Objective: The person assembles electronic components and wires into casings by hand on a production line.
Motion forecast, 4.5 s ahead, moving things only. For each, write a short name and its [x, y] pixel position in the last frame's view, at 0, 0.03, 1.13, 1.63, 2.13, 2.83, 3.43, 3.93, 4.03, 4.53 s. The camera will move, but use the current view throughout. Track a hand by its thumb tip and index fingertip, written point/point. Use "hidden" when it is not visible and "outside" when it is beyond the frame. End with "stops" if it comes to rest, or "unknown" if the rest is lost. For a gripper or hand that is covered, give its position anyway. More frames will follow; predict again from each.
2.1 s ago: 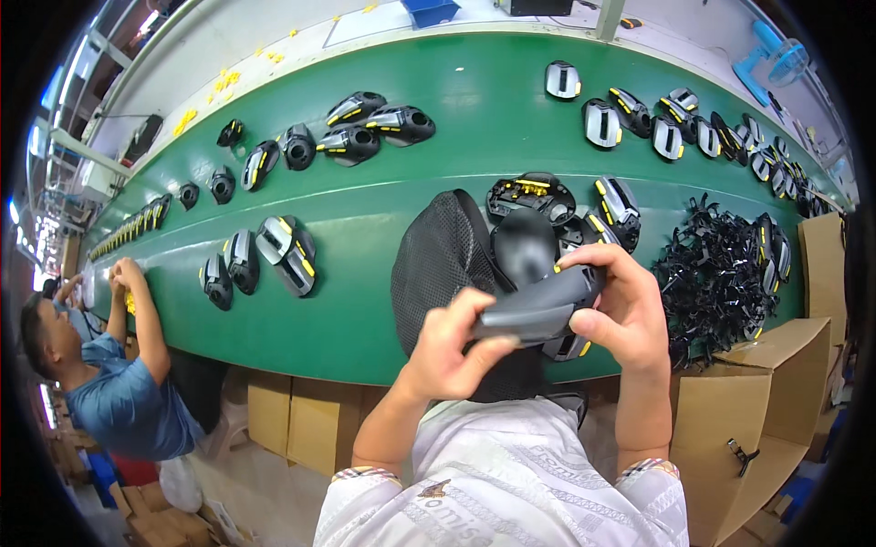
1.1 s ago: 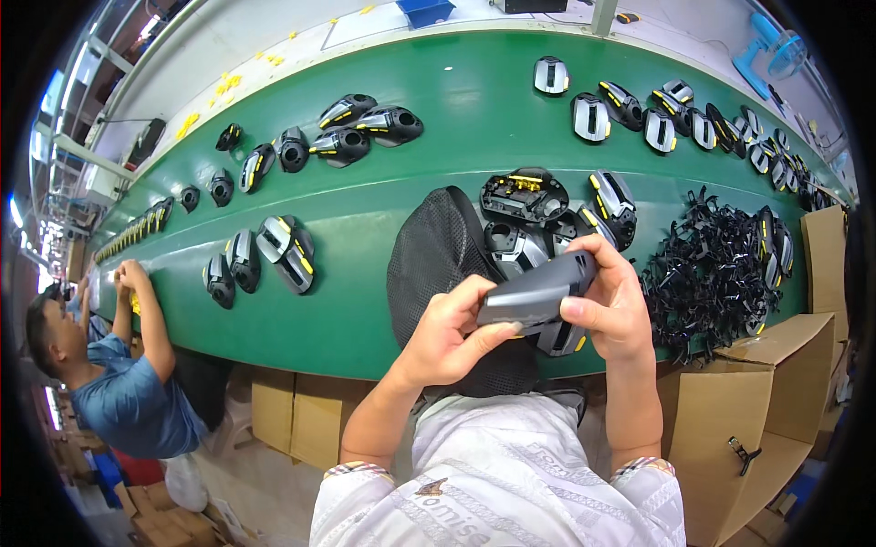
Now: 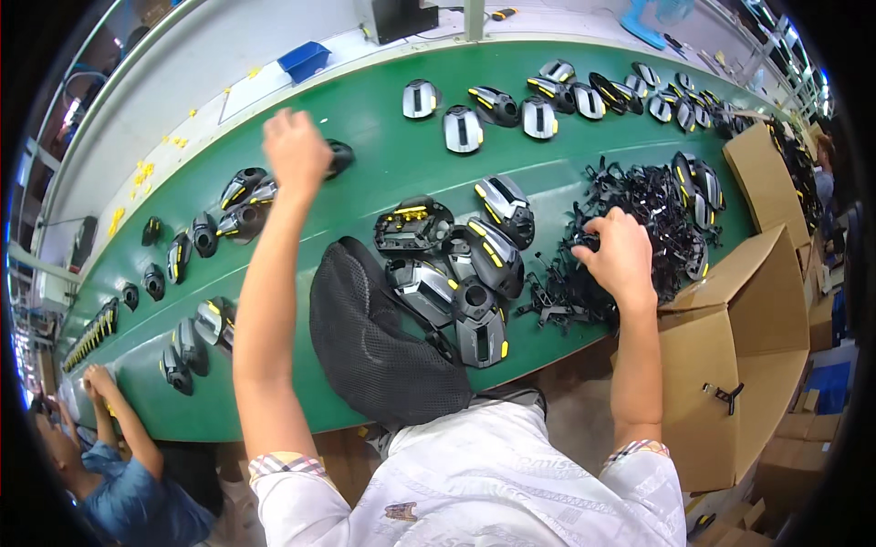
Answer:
black and silver mouse shell: [463, 130] [463, 130] [378, 266] [394, 262] [395, 256] [422, 265] [421, 271] [349, 176] stops
left hand: [326, 131]/[313, 124] [340, 125]/[328, 116] [401, 285]/[390, 220] [403, 278]/[397, 246] [411, 284]/[386, 266] [420, 293]/[395, 268] [391, 282]/[380, 265] [333, 158]/[333, 160] [337, 157]/[333, 159] [439, 106]/[389, 107]
right hand: [589, 249]/[598, 235] [587, 250]/[597, 236] [434, 271]/[421, 227] [435, 261]/[439, 222] [434, 282]/[452, 222] [457, 275]/[462, 217] [451, 303]/[455, 218] [605, 209]/[611, 190] [608, 212]/[613, 203] [586, 228]/[597, 217]

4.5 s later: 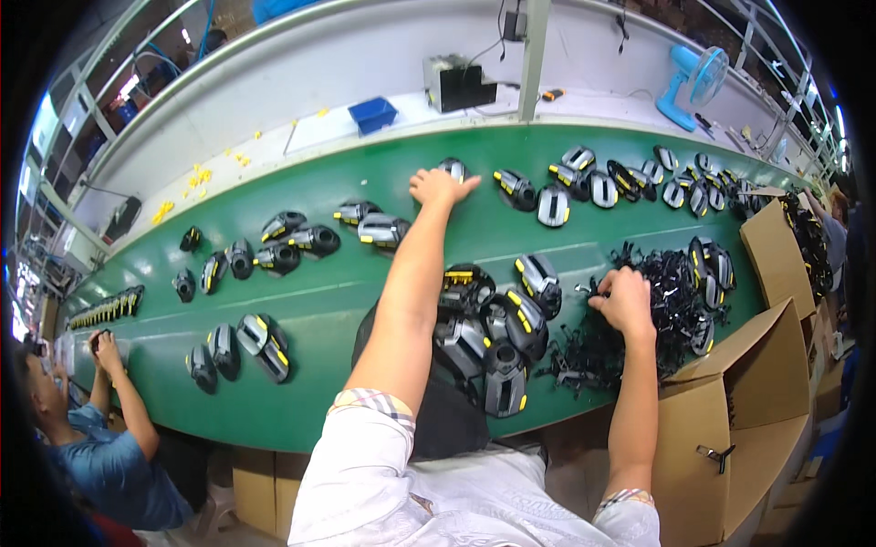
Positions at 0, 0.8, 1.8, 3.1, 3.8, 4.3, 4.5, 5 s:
black and silver mouse shell: [452, 171] [437, 292] [447, 329] [444, 332] [446, 340] [453, 344] [452, 360] [460, 349]
small black plastic clip: [591, 289] [602, 272] [468, 333] hidden hidden hidden hidden hidden
left hand: [477, 178]/[431, 173] [412, 293]/[420, 271] [439, 346]/[445, 315] [466, 353]/[435, 336] [479, 350]/[451, 331] [475, 349]/[443, 325] [483, 365]/[455, 337] [468, 338]/[453, 325]
right hand: [599, 303]/[609, 292] [604, 277]/[620, 266] [479, 341]/[487, 287] [480, 344]/[502, 334] [488, 335]/[505, 258] [527, 316]/[523, 272] [525, 329]/[520, 287] [522, 339]/[537, 276]

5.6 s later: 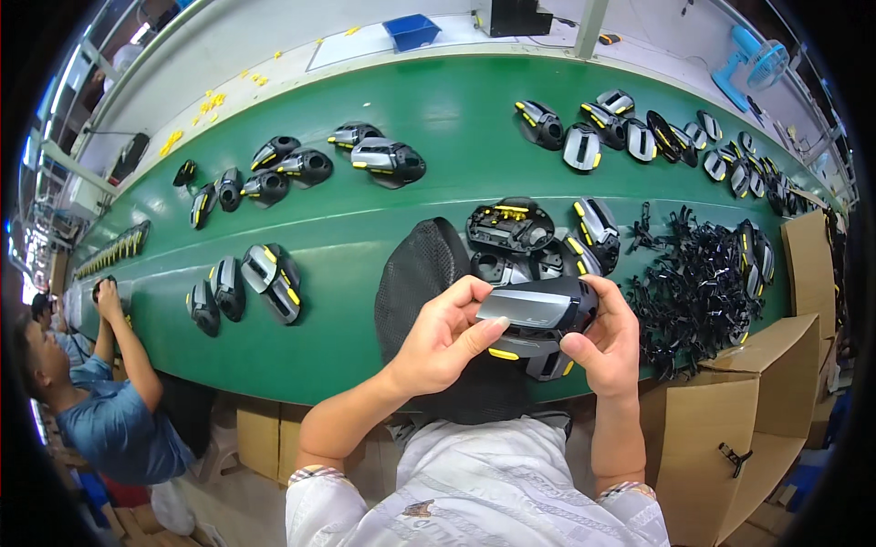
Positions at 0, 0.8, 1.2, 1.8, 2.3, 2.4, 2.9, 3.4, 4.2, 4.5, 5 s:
black and silver mouse shell: [537, 317] [407, 146] stops
black and silver mouse shell: [539, 123] [539, 123] [532, 142] [408, 225] [440, 262] [450, 263] [497, 274] [484, 264] [504, 284] [489, 280] [503, 290]
small black plastic clip: hidden hidden [646, 227] [655, 196] [615, 198] [598, 220] hidden hidden hidden hidden hidden
left hand: [501, 323]/[502, 300] [510, 108]/[481, 91] [551, 129]/[514, 110] [461, 170]/[459, 167] [457, 201]/[476, 202] [470, 210]/[482, 209] [524, 245]/[509, 228] [514, 256]/[510, 215] [524, 281]/[535, 237] [519, 266]/[508, 229] [528, 274]/[518, 249]
right hand: [564, 339]/[578, 275] [642, 228]/[634, 212] [645, 237]/[648, 221] [673, 182]/[670, 161] [636, 204]/[635, 186] [618, 221]/[616, 199] [611, 245]/[621, 215] [557, 236]/[562, 211] [570, 254]/[574, 227] [561, 251]/[566, 223] [573, 261]/[588, 228]

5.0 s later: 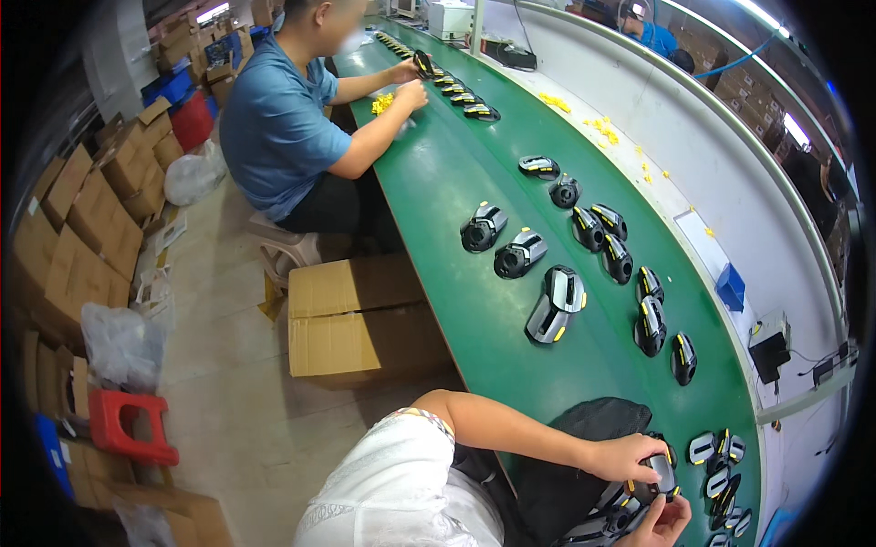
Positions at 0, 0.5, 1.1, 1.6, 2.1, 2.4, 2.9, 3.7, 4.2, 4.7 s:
black and silver mouse shell: [657, 475] [670, 446] [671, 458] [667, 460] [671, 457] [675, 470] [670, 472] [664, 485] [670, 476] [675, 326]
left hand: [656, 480]/[665, 465] [660, 434]/[663, 444] [650, 441]/[656, 447] [650, 443]/[656, 452] [644, 469]/[656, 453] [632, 486]/[656, 459] [637, 482]/[652, 462] [650, 490]/[663, 477] [663, 475]/[669, 471] [676, 312]/[671, 319]
right hand: [664, 498]/[683, 493] [659, 478]/[671, 485] [650, 487]/[658, 500] [650, 484]/[658, 500] [648, 485]/[664, 497] [648, 498]/[685, 472] [646, 493]/[676, 481] [674, 505]/[689, 487] [670, 504]/[692, 488] [681, 529]/[694, 525]

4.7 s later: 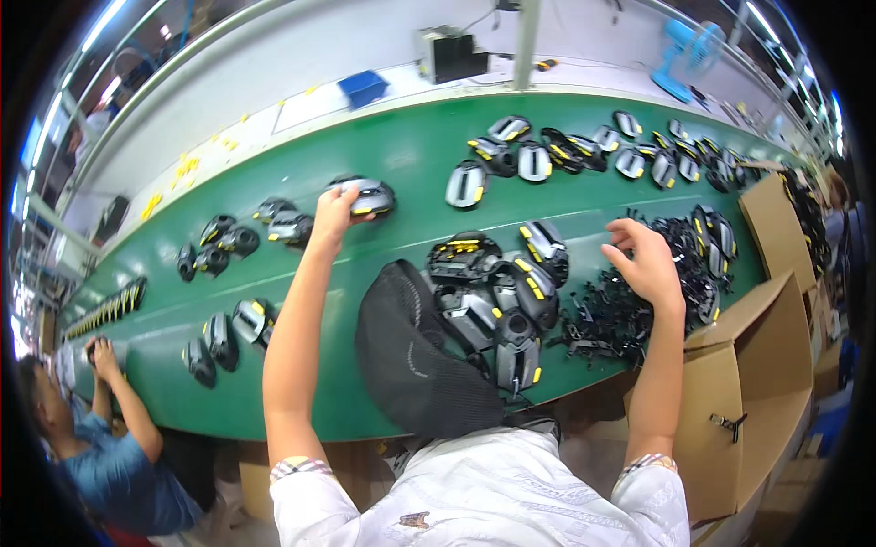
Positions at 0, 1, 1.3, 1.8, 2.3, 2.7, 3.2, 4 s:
black and silver mouse shell: [363, 198] [332, 208] stops
black and silver mouse shell: [467, 183] [456, 197] [409, 274] [426, 279] [434, 279] [443, 280] [444, 282] [448, 287]
small black plastic clip: hidden [618, 215] [605, 226] [539, 254] [485, 276] [481, 278] [483, 293] hidden
left hand: [357, 184]/[367, 187] [479, 221]/[441, 180] [417, 268]/[419, 253] [423, 295]/[431, 269] [430, 302]/[439, 272] [436, 308]/[442, 274] [452, 320]/[436, 285] [458, 315]/[443, 288]
right hand: [613, 243]/[618, 222] [619, 244]/[622, 236] [616, 238]/[611, 221] [527, 274]/[550, 247] [480, 284]/[480, 273] [481, 286]/[494, 279] [477, 308]/[503, 298] [480, 303]/[510, 290]

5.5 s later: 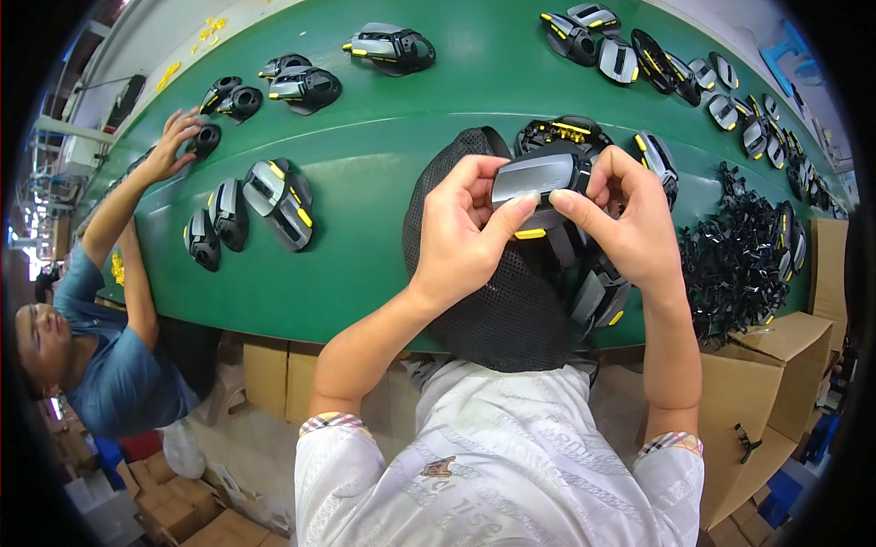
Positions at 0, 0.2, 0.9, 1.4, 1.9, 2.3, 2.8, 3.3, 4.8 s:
black and silver mouse shell: [541, 185] [544, 189] [553, 181] [568, 206] [578, 229] [449, 103] [391, 91] stops
black and silver mouse shell: [569, 38] [569, 38] [569, 38] [569, 38] [569, 38] [569, 38] [569, 38] [531, 29] [590, 237]
small black plastic clip: hidden hidden hidden hidden hidden hidden [713, 169] [728, 170] [610, 249]
left hand: [536, 196]/[522, 170] [540, 204]/[525, 177] [553, 216]/[526, 176] [549, 240]/[533, 185] [546, 261]/[536, 210] [428, 107]/[424, 89] [500, 41]/[479, 18] [552, 31]/[496, 3] [570, 271]/[562, 205]
right hand: [564, 204]/[603, 202] [567, 205]/[606, 203] [581, 216]/[617, 198] [584, 253]/[614, 167] [617, 244]/[620, 207] [708, 190]/[723, 154] [727, 174]/[723, 163] [740, 162]/[731, 148] [613, 263]/[638, 220]

